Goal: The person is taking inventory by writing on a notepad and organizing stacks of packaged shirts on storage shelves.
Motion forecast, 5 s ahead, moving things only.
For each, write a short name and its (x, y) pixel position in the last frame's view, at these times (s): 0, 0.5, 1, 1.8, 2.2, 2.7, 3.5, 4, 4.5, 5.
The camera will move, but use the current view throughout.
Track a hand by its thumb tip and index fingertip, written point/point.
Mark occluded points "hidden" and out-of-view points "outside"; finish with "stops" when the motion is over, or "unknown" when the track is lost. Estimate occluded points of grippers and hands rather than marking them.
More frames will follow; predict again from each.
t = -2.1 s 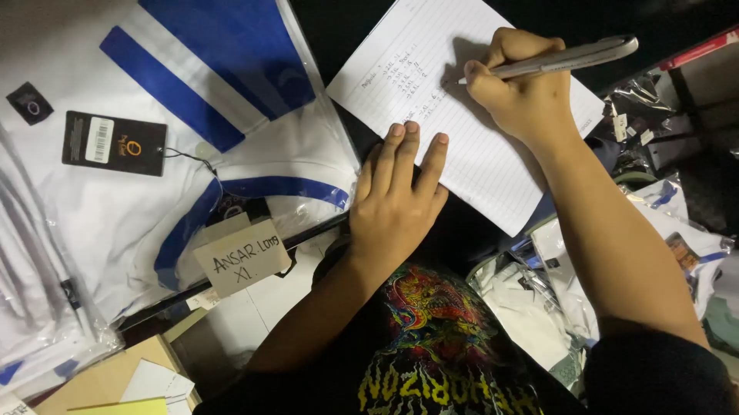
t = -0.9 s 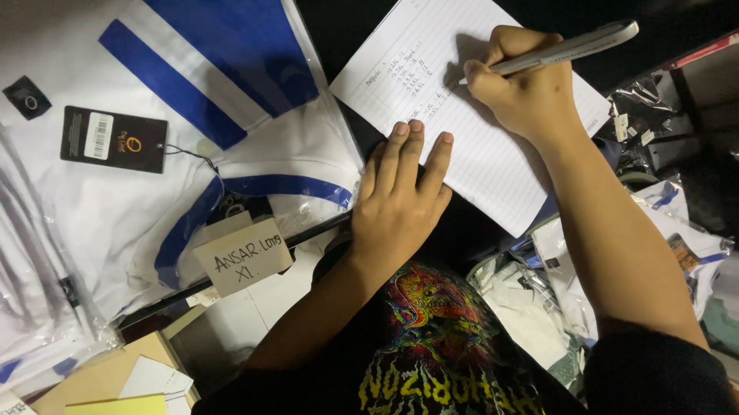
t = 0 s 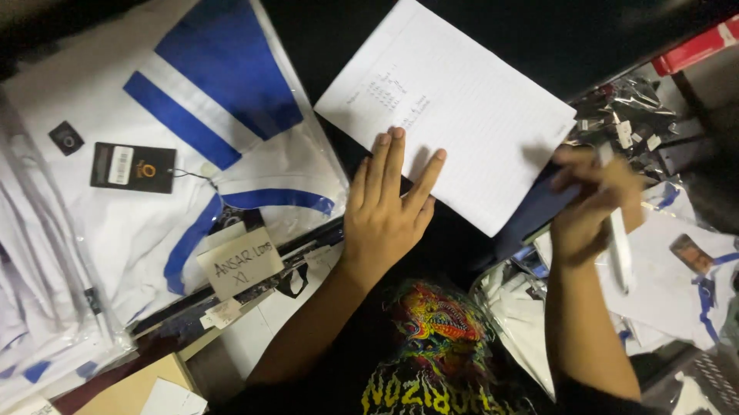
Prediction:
silver pen: (617, 225) (570, 324) (549, 360) outside outside (366, 402) hidden hidden hidden hidden
stack of packaged white shirts with blue collars, labeled Ansar Short 2XL: (35, 259) (35, 259) (35, 259) (35, 259) (35, 259) (35, 259) (35, 259) outside outside outside
left hand: (425, 185)/(442, 149) (449, 201)/(455, 184) (473, 244)/(455, 204) (123, 274)/(126, 309) (242, 351)/(182, 325) outside outside outside outside outside
right hand: (623, 198)/(575, 177) (556, 284)/(547, 281) (526, 327)/(502, 319) (431, 412)/(424, 406) outside/(409, 407) outside/(356, 403) (357, 128)/(327, 89) (56, 407)/(9, 326) outside outside

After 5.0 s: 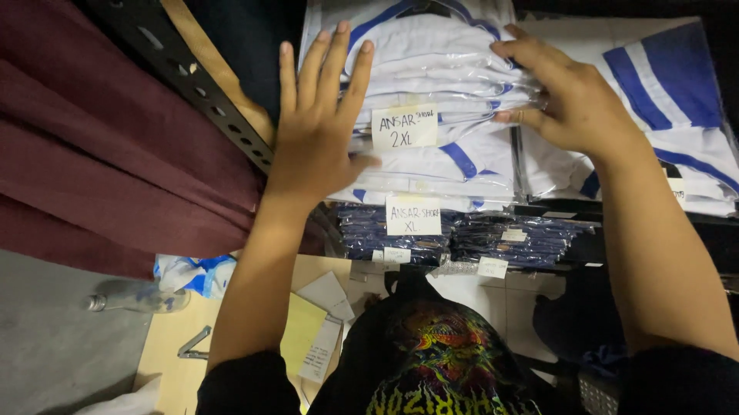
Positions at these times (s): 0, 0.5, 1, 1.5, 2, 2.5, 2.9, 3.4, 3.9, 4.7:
stack of packaged white shirts with blue collars, labeled Ansar Short 2XL: (421, 58) (419, 65) (410, 72) (422, 68) (435, 63) (441, 61) (440, 81) (439, 68) (442, 60) (452, 48)
left hand: (384, 164)/(370, 47) (360, 134)/(378, 54) (414, 175)/(360, 65) (415, 177)/(378, 85) (419, 171)/(387, 68) (404, 143)/(386, 61) (357, 124)/(397, 69) (361, 124)/(401, 70) (375, 112)/(397, 63) (410, 98)/(395, 44)
right hand: (501, 123)/(500, 50) (508, 116)/(499, 67) (513, 139)/(498, 99) (575, 36)/(534, 67) (557, 9)/(519, 47) outside/(504, 24) (499, 30)/(487, 48) (526, 13)/(494, 47) (541, 10)/(501, 36) outside/(505, 34)

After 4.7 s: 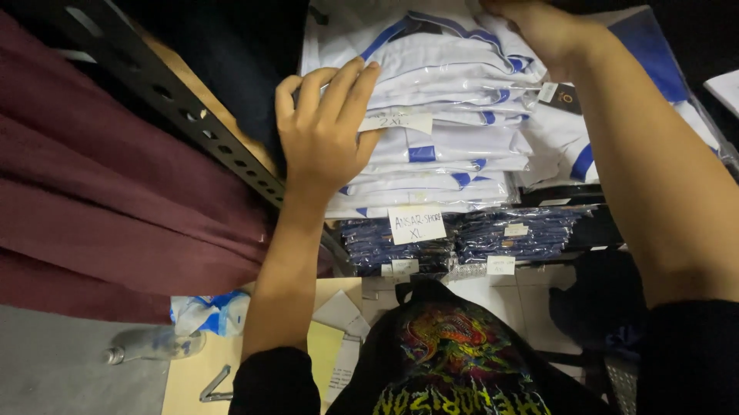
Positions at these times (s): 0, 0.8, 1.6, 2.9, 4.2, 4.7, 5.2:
stack of packaged white shirts with blue collars, labeled Ansar Short 2XL: (425, 63) (433, 69) outside hidden hidden hidden hidden
left hand: (394, 112)/(373, 68) (395, 130)/(379, 63) outside (432, 217)/(423, 200) (378, 208)/(394, 199) (385, 194)/(388, 201) (412, 201)/(394, 187)
right hand: outside/(471, 45) (489, 29)/(496, 26) unknown

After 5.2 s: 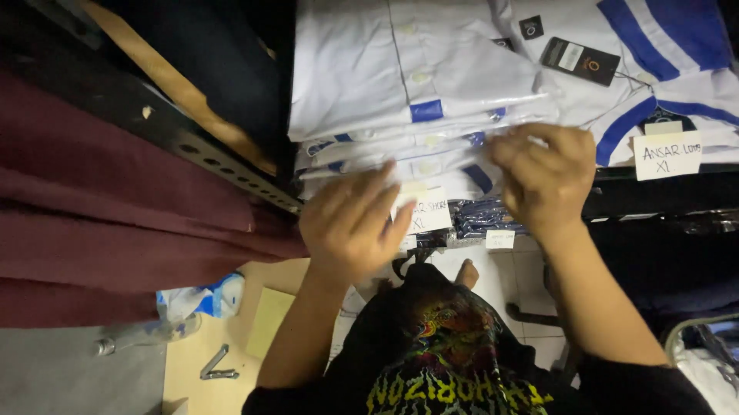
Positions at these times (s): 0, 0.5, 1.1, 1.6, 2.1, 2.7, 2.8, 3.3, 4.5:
packaged white shirts with blue stripes, labeled Ansar Long XL: (629, 71) (629, 71) (629, 71) (629, 71) (629, 71) (629, 71) (629, 71) (629, 71) (684, 139)
left hand: (420, 198)/(399, 183) (433, 165)/(423, 103) (434, 125)/(420, 92) (433, 136)/(416, 97) (421, 160)/(419, 112) (383, 168)/(397, 138) (382, 181)/(399, 153) (435, 224)/(428, 150) (573, 270)/(565, 250)
right hand: (482, 146)/(491, 147) (486, 204)/(489, 186) (481, 191)/(493, 174) (476, 175)/(491, 141) (475, 175)/(482, 149) (489, 160)/(479, 117) (487, 171)/(483, 135) (669, 210)/(711, 113) outside

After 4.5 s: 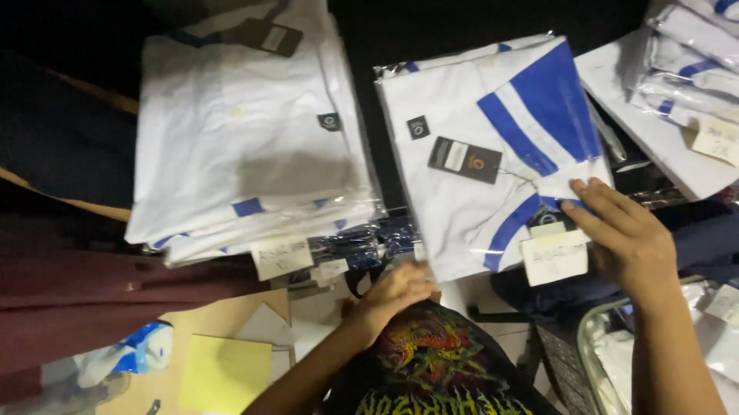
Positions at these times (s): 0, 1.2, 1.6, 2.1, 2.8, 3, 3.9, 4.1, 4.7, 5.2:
packaged white shirts with blue stripes, labeled Ansar Long XL: (499, 156) (521, 177) (264, 85) (256, 97) (255, 105) (258, 103) (219, 124) stops
stack of packaged white shirts with blue collars, labeled Ansar Short 2XL: (696, 69) (696, 69) (696, 69) (696, 69) (696, 69) (696, 69) (696, 69) (696, 69) (687, 63) (680, 67)
left hand: (418, 289)/(424, 267) (387, 240)/(409, 208) (18, 158)/outside (126, 195)/(128, 178) (137, 146)/(116, 149) (144, 151)/(104, 146) (604, 170)/(603, 139) (686, 55)/(662, 36) (688, 34)/(680, 16) outside/(718, 30)

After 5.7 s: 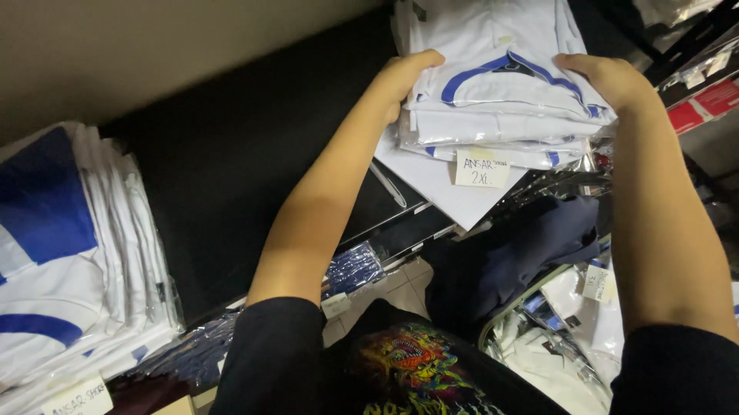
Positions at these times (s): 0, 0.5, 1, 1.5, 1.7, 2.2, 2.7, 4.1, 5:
stack of packaged white shirts with blue collars, labeled Ansar Short 2XL: (502, 81) (403, 96) (261, 164) (249, 167) (246, 165) (237, 167) (232, 169) (255, 162) (245, 175)
left hand: (441, 57)/(435, 69) (273, 75)/(279, 82) (207, 182)/(139, 172) (255, 210)/(289, 172) (252, 208)/(269, 156) (250, 204)/(250, 154) (257, 205)/(248, 154) (185, 211)/(151, 197) (88, 210)/(112, 198)
right hand: (562, 59)/(567, 67) (476, 37)/(491, 48) (299, 125)/(345, 105) (349, 255)/(346, 228) (340, 261)/(341, 225) (312, 265)/(330, 238) (304, 243)/(311, 197) (293, 101)/(339, 108) (285, 103)/(306, 98)

